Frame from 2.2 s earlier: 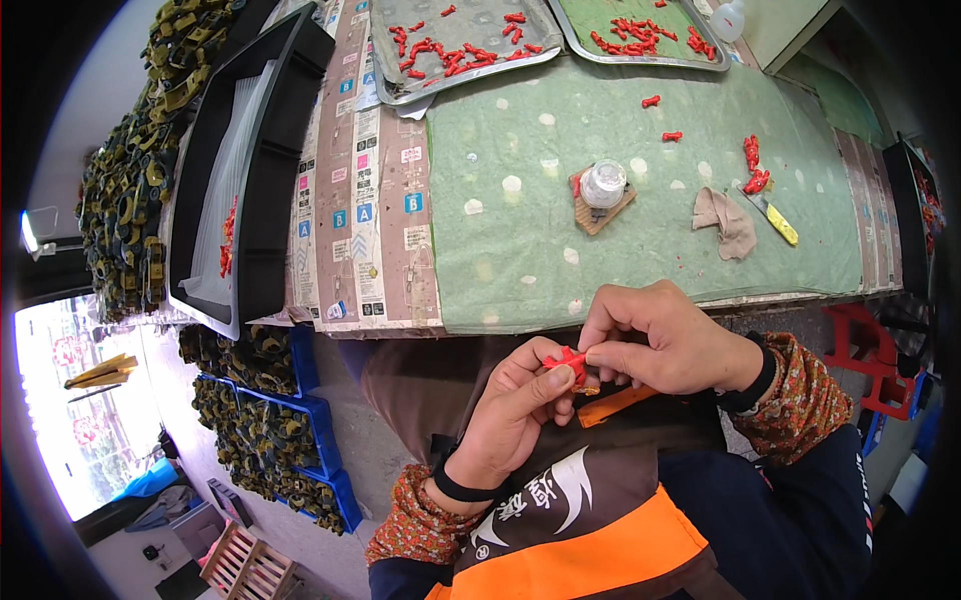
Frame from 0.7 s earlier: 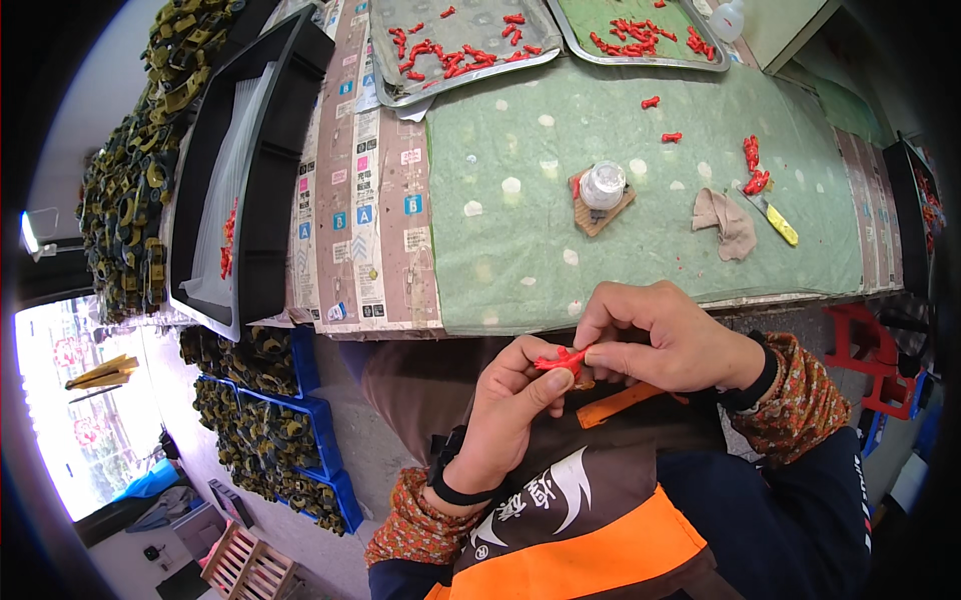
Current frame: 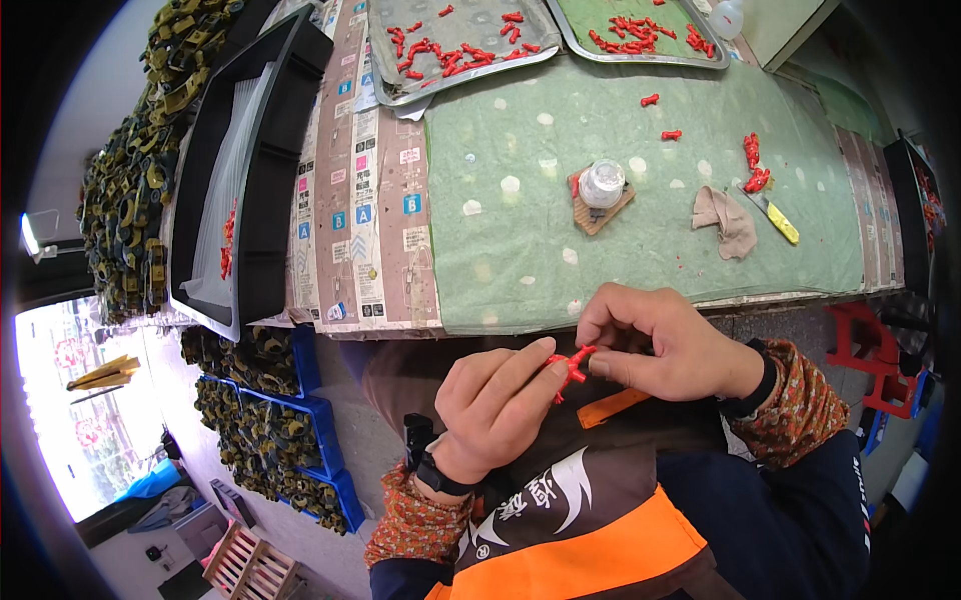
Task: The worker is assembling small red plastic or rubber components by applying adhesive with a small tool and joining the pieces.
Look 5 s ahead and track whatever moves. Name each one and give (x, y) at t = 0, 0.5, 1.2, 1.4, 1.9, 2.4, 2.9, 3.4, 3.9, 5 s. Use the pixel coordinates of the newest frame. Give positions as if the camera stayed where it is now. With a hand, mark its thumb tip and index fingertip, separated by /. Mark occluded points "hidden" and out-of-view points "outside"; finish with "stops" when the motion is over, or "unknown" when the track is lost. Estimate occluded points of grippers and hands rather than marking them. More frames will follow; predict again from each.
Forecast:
red toy horse figurine: (568, 367) (570, 368) (567, 367) (516, 336) (494, 316) (419, 259) (381, 237) (394, 223) stops
red toy horse figurine: (751, 148) (751, 148) (751, 148) (751, 148) (751, 148) (751, 148) (751, 148) (751, 148) (761, 148) (574, 304)
left hand: (551, 373)/(558, 365) (557, 374)/(567, 379) (549, 366)/(557, 365) (524, 347)/(504, 332) (478, 333)/(494, 325) (425, 273)/(410, 268) (368, 245)/(359, 236) (390, 283)/(375, 279) (595, 360)/(588, 341) (573, 313)/(573, 292)
right hand: (596, 364)/(594, 344) (594, 366)/(601, 352) (593, 362)/(594, 342) (612, 330)/(601, 302) (612, 330)/(605, 313) (627, 318)/(622, 306) (811, 140)/(808, 140) (774, 151)/(771, 137) (770, 166)/(775, 147) (698, 33)/(701, 32)

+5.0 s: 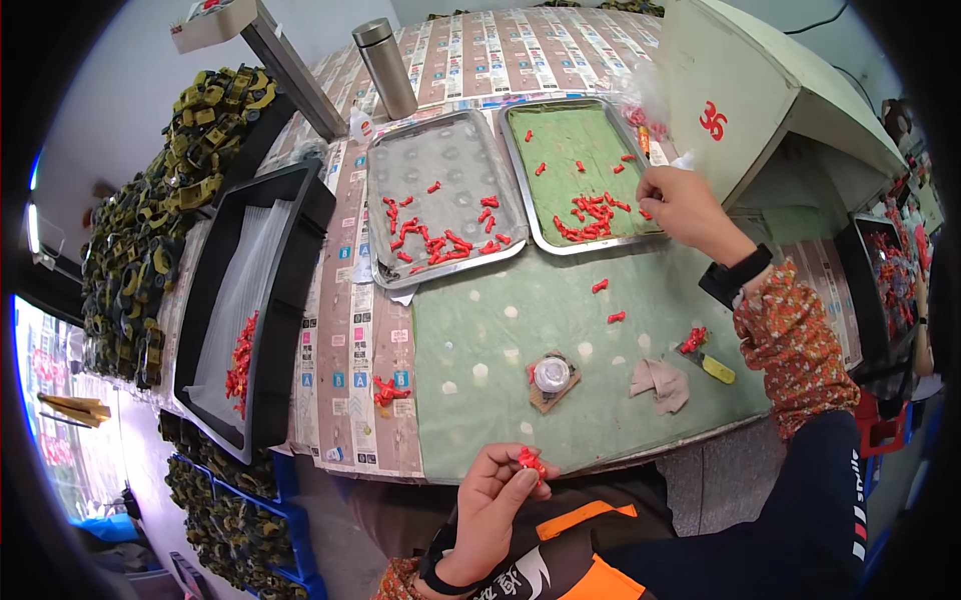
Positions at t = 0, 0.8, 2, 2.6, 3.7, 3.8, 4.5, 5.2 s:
red toy horse figurine: (530, 460) (511, 450) (526, 454) (513, 450) (515, 462) stops
small red plastic leg piece: hidden hidden hidden (588, 332) (568, 367) (568, 367) (589, 375) (579, 366)
left hand: (529, 469)/(529, 451) (511, 459)/(509, 443) (522, 464)/(522, 447) (514, 463)/(515, 439) (515, 476)/(510, 452) (514, 476)/(510, 453) (517, 480)/(514, 458) (515, 477)/(511, 461)
right hand: (648, 200)/(651, 198) (596, 210)/(586, 189) (555, 184)/(556, 181) (597, 328)/(591, 327) (585, 368)/(578, 363) (584, 368)/(578, 362) (598, 372)/(595, 370) (594, 364)/(593, 360)

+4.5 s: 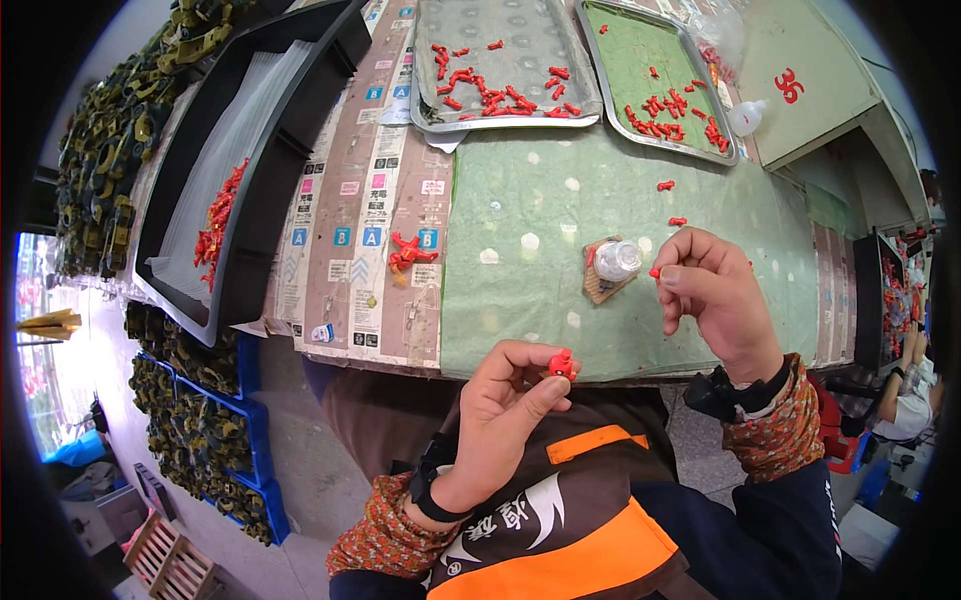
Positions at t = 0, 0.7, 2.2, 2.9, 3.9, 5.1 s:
red toy horse figurine: (560, 364) (560, 367) (551, 409) (556, 416) stops
small red plastic leg piece: (656, 273) (647, 261) (564, 413) (565, 417) (566, 420) hidden
left hand: (561, 382)/(559, 355) (557, 380)/(552, 360) (544, 412)/(549, 403) (535, 416)/(548, 411) (542, 418)/(550, 413) (554, 432)/(570, 423)
right hand: (668, 271)/(664, 269) (662, 263)/(666, 257) (575, 417)/(579, 408) (579, 415)/(582, 411) (578, 424)/(586, 416) (564, 415)/(567, 414)

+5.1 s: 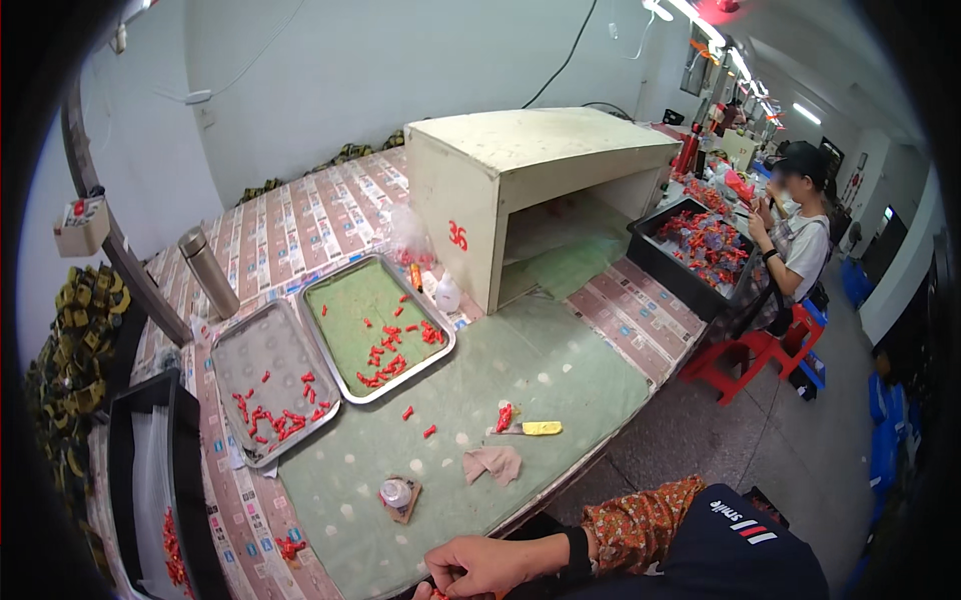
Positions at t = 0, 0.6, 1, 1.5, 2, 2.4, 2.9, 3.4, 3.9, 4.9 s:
red toy horse figurine: (438, 594) (437, 599) outside outside (447, 597) (421, 585) (417, 586) (427, 586) (391, 578) (383, 582)
left hand: outside/(435, 597) outside outside outside outside/(436, 598) (429, 595)/(413, 587) (423, 595)/(418, 589) (430, 593)/(426, 590) (382, 587)/(385, 575) (381, 592)/(376, 575)
right hand: (446, 593)/(451, 590) (441, 599)/(444, 596) (442, 599)/(447, 594) outside/(447, 598) (451, 594)/(455, 589) (434, 572)/(433, 567) (429, 576)/(425, 570) (435, 578)/(433, 574) (364, 471)/(367, 466) (301, 409)/(297, 402)

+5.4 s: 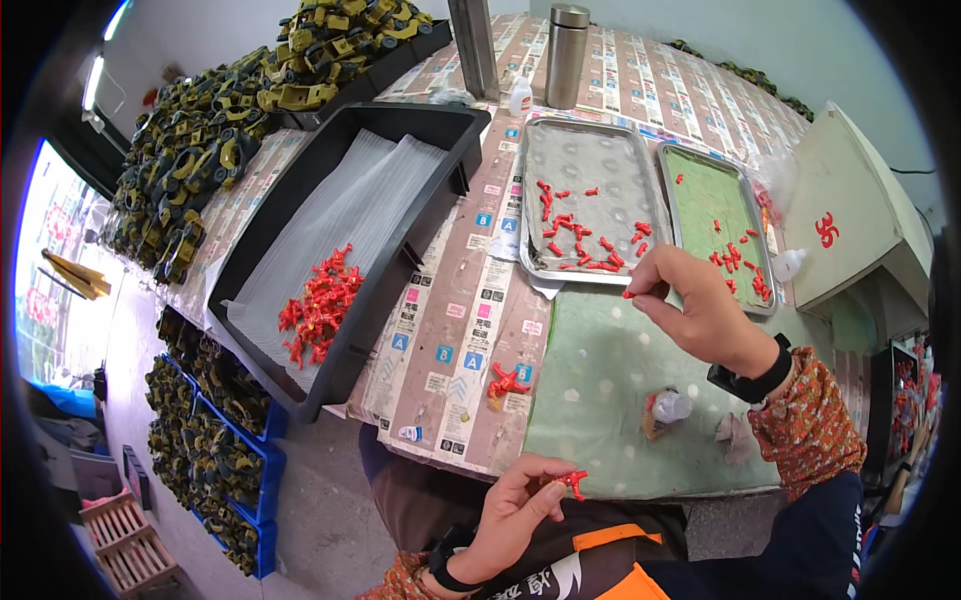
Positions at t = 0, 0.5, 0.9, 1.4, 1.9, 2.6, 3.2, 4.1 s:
red toy horse figurine: (571, 480) (570, 481) (570, 478) (565, 472) (568, 475) (567, 474) (545, 476) (616, 504)
small red plastic leg piece: (628, 294) (628, 301) (633, 273) hidden hidden hidden hidden hidden
left hand: (560, 487)/(564, 467) (559, 487)/(566, 468) (556, 482)/(566, 467) (553, 478)/(563, 459) (553, 482)/(565, 465) (550, 478)/(562, 465) (533, 475)/(546, 460) (627, 507)/(632, 497)
right hand: (642, 302)/(645, 292) (644, 305)/(656, 302) (650, 282)/(656, 280) (602, 265)/(589, 268) (575, 247)/(566, 246) (583, 246)/(578, 238) (581, 277)/(575, 254) (649, 507)/(654, 495)

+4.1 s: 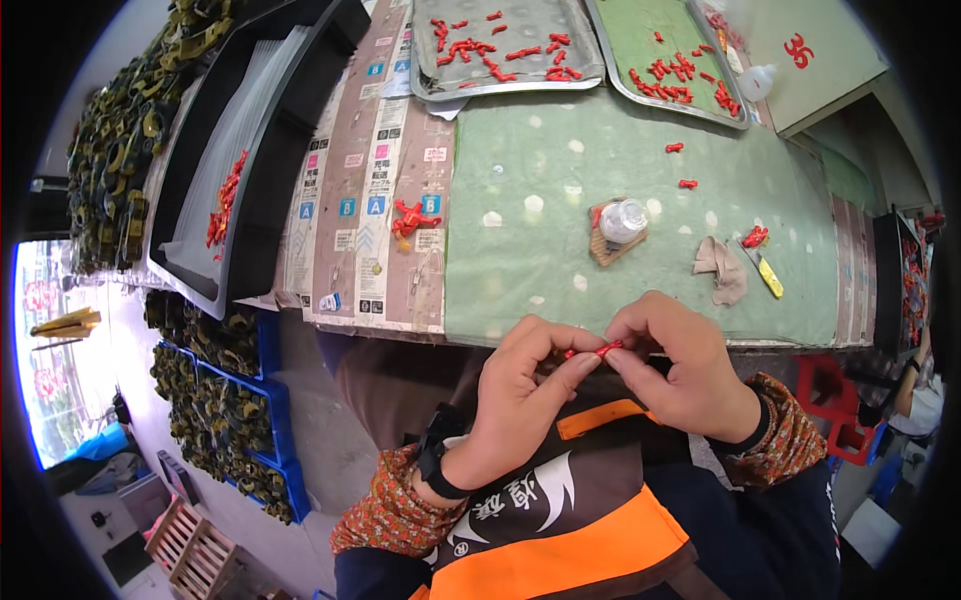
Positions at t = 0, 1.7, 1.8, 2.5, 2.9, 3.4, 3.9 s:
red toy horse figurine: (575, 355) (562, 335) (562, 335) (577, 344) (572, 356) (573, 366) (576, 369)
small red plastic leg piece: (610, 348) (654, 221) (654, 223) (654, 285) (618, 341) (600, 362) (599, 368)
left hand: (588, 359)/(595, 346) (546, 341)/(561, 319) (546, 340)/(561, 318) (554, 342)/(575, 321) (551, 353)/(572, 329) (562, 368)/(573, 335) (570, 378)/(576, 345)
right hand: (617, 358)/(618, 340) (672, 223)/(674, 214) (671, 225)/(674, 216) (668, 279)/(665, 279) (632, 338)/(637, 333) (615, 362)/(621, 355) (616, 369)/(621, 363)

